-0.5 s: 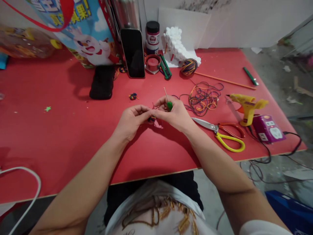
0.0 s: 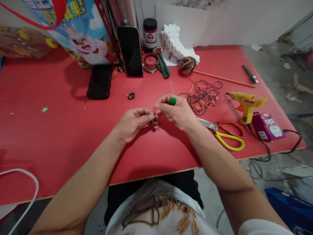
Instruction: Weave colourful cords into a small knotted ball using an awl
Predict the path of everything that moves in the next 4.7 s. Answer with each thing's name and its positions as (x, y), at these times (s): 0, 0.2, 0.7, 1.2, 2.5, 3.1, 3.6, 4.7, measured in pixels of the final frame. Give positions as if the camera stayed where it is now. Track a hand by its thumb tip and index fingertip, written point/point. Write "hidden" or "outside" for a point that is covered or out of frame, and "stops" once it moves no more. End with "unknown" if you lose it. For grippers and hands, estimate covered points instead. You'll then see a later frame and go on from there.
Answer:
green-handled awl: (173, 101) (172, 102) (170, 102) (177, 98) (184, 97) (183, 99) (185, 99) (176, 112)
small knotted ball of colourful cord: (155, 121) (153, 122) (152, 123) (153, 115) (156, 113) (151, 109) (155, 112) (147, 106)
left hand: (156, 116)/(153, 116) (155, 117)/(153, 115) (154, 117)/(151, 118) (154, 115)/(151, 110) (153, 116)/(157, 119) (150, 112)/(153, 112) (155, 115)/(152, 111) (147, 107)/(142, 105)
right hand: (155, 105)/(159, 106) (152, 104)/(156, 106) (151, 105)/(157, 107) (160, 100)/(168, 104) (169, 94)/(174, 97) (162, 104)/(167, 106) (186, 72)/(170, 85) (172, 108)/(165, 109)

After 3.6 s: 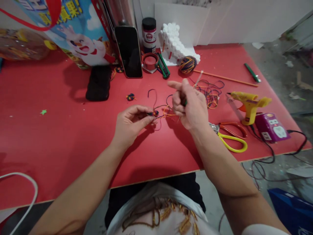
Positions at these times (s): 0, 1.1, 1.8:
green-handled awl: (185, 101) (176, 114) (182, 118)
small knotted ball of colourful cord: (155, 114) (146, 108) (146, 109)
left hand: (154, 117)/(151, 113) (146, 109)/(141, 106) (147, 109)/(142, 108)
right hand: (186, 72)/(170, 86) (172, 110)/(165, 111) (167, 116)/(171, 114)

